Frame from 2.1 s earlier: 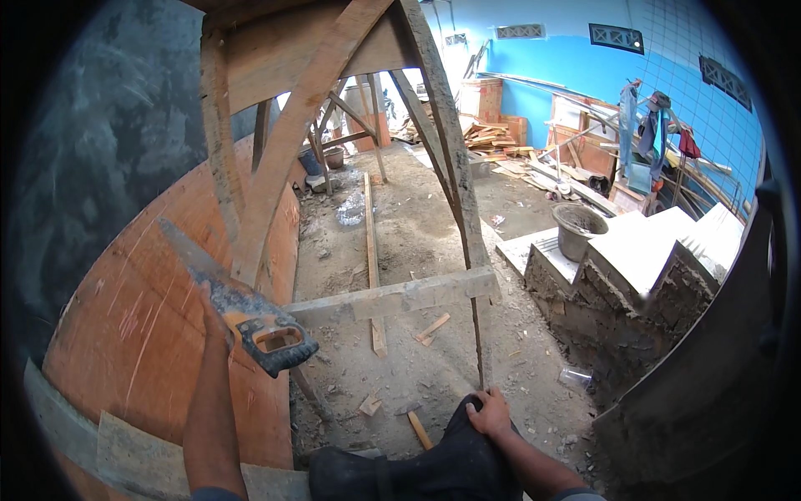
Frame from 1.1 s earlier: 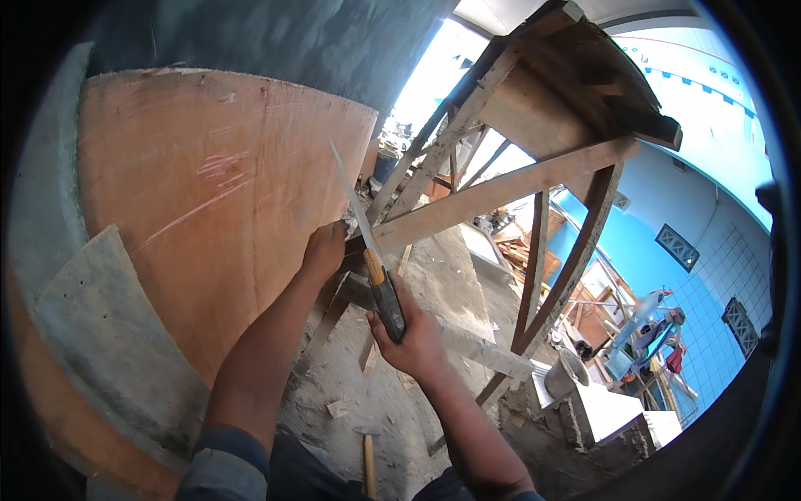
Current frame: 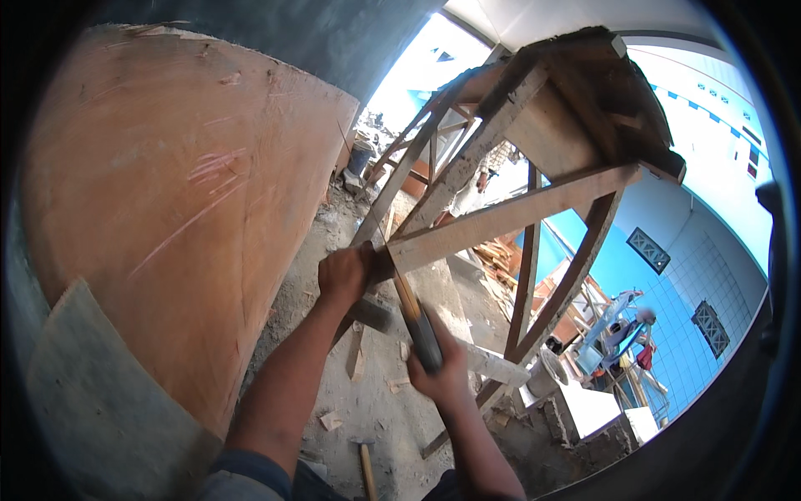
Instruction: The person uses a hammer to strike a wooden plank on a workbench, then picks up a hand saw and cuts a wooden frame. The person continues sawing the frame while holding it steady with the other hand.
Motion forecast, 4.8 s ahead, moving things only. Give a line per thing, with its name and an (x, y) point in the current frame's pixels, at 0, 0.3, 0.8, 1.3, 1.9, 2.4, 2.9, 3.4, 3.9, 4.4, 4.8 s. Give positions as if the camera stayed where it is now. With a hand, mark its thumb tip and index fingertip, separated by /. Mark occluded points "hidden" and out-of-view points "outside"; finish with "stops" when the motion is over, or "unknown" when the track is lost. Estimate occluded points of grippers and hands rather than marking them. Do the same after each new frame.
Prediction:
hand saw with orange and black handle: (398, 276) (437, 382) (422, 351) (402, 295) (417, 330) (401, 296) (392, 272) (379, 248) (388, 269) (402, 301) (437, 368)
right hand: (419, 363)/(431, 317) (471, 492)/(484, 448) (456, 474)/(468, 426) (430, 410)/(447, 359) (447, 445)/(465, 391) (432, 405)/(445, 353) (426, 383)/(434, 338) (409, 362)/(422, 313) (415, 377)/(429, 330) (438, 400)/(448, 353) (481, 476)/(489, 435)

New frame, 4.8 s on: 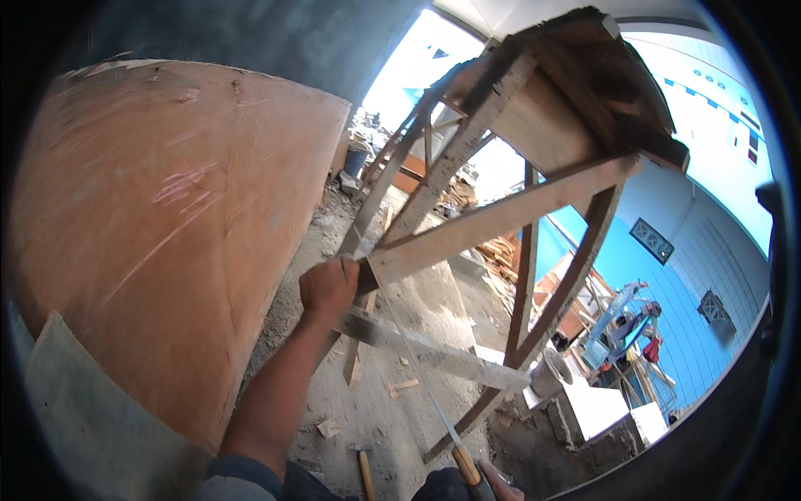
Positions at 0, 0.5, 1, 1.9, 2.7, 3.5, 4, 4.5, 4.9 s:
hand saw with orange and black handle: (424, 382) (419, 369) (410, 354) (375, 278) (411, 351) (394, 321) (426, 385) (423, 367) (373, 278)
left hand: (348, 257)/(343, 271) (348, 257)/(342, 272) (346, 256)/(341, 270) (341, 252)/(337, 268) (329, 249)/(321, 260) (346, 273)/(329, 282) (344, 272)/(329, 290) stops
right hand: (470, 493)/(480, 451) (458, 490)/(468, 443) (448, 462)/(459, 418) (408, 381)/(417, 335) (433, 444)/(448, 404) (425, 417)/(439, 368) (467, 481)/(476, 443) (468, 465)/(477, 428) (411, 386)/(420, 342)

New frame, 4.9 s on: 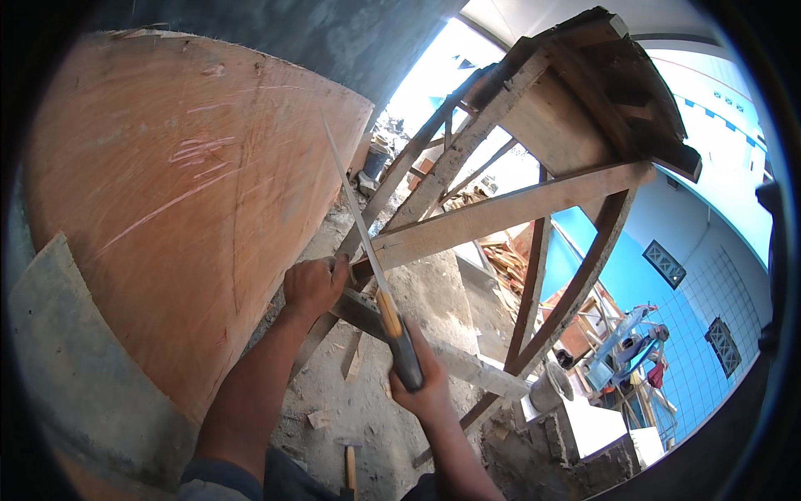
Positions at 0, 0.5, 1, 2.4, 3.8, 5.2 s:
hand saw with orange and black handle: (374, 263) (375, 266) (418, 378) (427, 397) (415, 395) (418, 395)
left hand: (345, 258)/(329, 275) (348, 259)/(331, 276) (346, 258)/(330, 273) (315, 253)/(311, 256) (345, 264)/(333, 274) (354, 285)/(323, 266)
right hand: (402, 378)/(416, 333) (403, 376)/(412, 331) (446, 482)/(465, 442) outside/(468, 476) outside/(459, 470) (452, 488)/(466, 456)

